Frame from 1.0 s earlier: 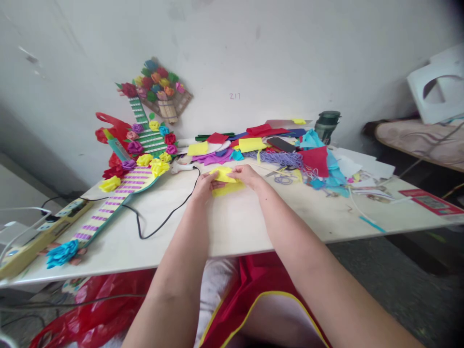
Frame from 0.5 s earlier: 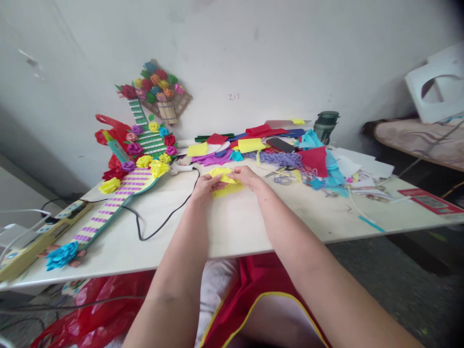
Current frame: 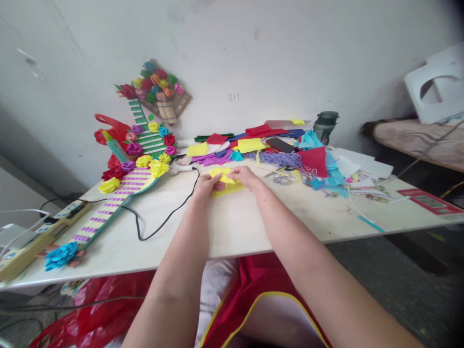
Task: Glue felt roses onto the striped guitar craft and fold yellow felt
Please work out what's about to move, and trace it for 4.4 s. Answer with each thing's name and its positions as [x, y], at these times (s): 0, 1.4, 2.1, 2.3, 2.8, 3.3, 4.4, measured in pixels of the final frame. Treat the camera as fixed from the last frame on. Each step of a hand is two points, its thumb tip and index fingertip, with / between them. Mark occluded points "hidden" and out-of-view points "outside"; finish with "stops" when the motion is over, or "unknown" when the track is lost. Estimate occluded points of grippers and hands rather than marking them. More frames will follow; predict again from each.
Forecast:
folded yellow felt piece: [223, 176] [216, 172] [215, 171] [215, 171] [219, 174] [223, 175] [224, 175]
left hand: [223, 174]/[219, 180] [216, 170]/[214, 171] [215, 169]/[214, 170] [215, 169]/[214, 171] [222, 174]/[220, 175] [219, 171]/[215, 178] [223, 177]/[219, 177]

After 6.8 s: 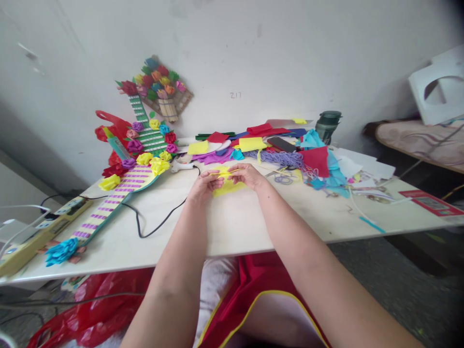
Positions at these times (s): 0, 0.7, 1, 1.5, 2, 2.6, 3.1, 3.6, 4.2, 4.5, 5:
left hand: [218, 177]/[218, 172] [213, 175]/[218, 174] [215, 176]/[219, 173] [213, 176]/[218, 172] [207, 169]/[213, 172] [213, 170]/[211, 177] [220, 170]/[219, 177] [218, 170]/[215, 176] [219, 170]/[215, 176] [220, 170]/[215, 176] [223, 172]/[219, 179]

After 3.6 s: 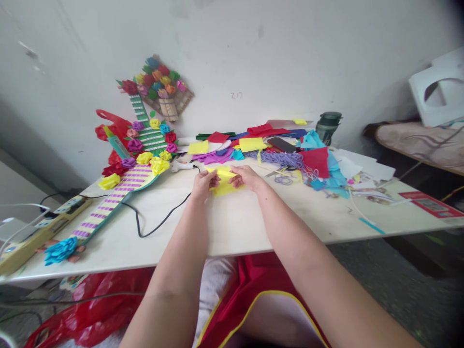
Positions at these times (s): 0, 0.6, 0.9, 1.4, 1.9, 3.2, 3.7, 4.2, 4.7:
right hand: [230, 166]/[230, 172] [228, 174]/[233, 177] [228, 175]/[234, 179] [225, 172]/[230, 180] [225, 177]/[228, 181] [224, 177]/[228, 182] [222, 178]/[226, 183] [222, 180]/[225, 184] [222, 182]/[223, 187]

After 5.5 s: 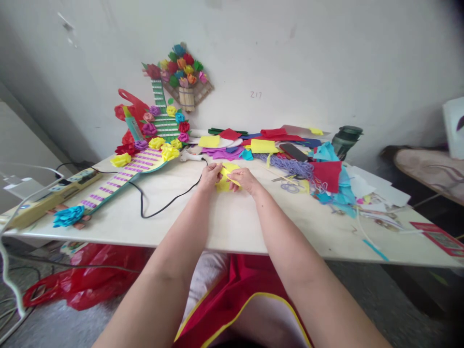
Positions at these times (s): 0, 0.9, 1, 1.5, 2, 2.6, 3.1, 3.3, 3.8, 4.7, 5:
folded yellow felt piece: [228, 171] [227, 169] [227, 169] [228, 170] [226, 169] [228, 170] [230, 169] [244, 166] [251, 171] [247, 172] [248, 173]
yellow felt square: [225, 186] [225, 186] [225, 186] [225, 186] [225, 186] [225, 186] [225, 186] [225, 186] [225, 186] [225, 186] [235, 176]
left hand: [224, 163]/[221, 171] [223, 162]/[216, 172] [225, 163]/[219, 173] [228, 165]/[221, 175] [225, 163]/[220, 174] [230, 168]/[224, 176] [218, 162]/[215, 168] [217, 162]/[214, 167] [222, 167]/[220, 169] [229, 174]/[228, 173] [231, 179]/[230, 177]
right hand: [227, 176]/[228, 182] [228, 175]/[228, 179] [228, 173]/[228, 179] [230, 172]/[232, 174] [229, 173]/[231, 172] [228, 175]/[229, 171] [234, 173]/[234, 170] [248, 168]/[245, 165] [256, 174]/[253, 171] [246, 176]/[247, 177] [250, 173]/[248, 175]

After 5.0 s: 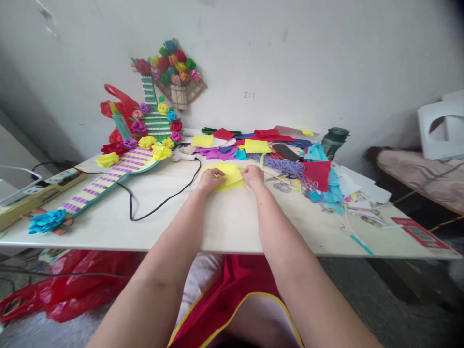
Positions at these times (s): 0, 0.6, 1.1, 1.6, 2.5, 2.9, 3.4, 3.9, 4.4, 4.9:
yellow felt square: [229, 176] [231, 172] [248, 153] [230, 160] [227, 174] [227, 174] [224, 178] [225, 183] stops
left hand: [224, 179]/[224, 177] [222, 179]/[223, 177] [224, 176]/[223, 181] [215, 157]/[221, 163] [222, 170]/[215, 158] [216, 164]/[212, 168] [196, 153]/[212, 165] [221, 165]/[219, 169] [225, 173]/[219, 174] [224, 174]/[224, 171]
right hand: [243, 173]/[242, 175] [243, 163]/[244, 165] [256, 153]/[258, 157] [245, 159]/[247, 160] [234, 165]/[237, 167] [234, 167]/[237, 168] [235, 168]/[236, 170] [231, 173]/[234, 175] [231, 175]/[233, 174] [237, 175]/[233, 170]

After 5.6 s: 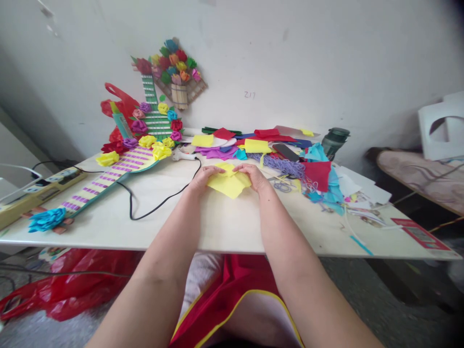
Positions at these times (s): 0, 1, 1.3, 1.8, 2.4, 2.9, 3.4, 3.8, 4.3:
left hand: [221, 171]/[223, 172] [223, 173]/[226, 169] [222, 175]/[226, 170] [228, 174]/[225, 175] [227, 176]/[216, 179] [228, 176]/[222, 179] [224, 169]/[217, 172] [227, 178]/[224, 178] [226, 172]/[219, 176]
right hand: [239, 170]/[235, 171] [233, 170]/[236, 171] [233, 170]/[236, 171] [230, 172]/[233, 173] [230, 172]/[233, 173] [229, 175]/[232, 175] [235, 163]/[234, 167] [230, 170]/[233, 169] [228, 174]/[229, 172]

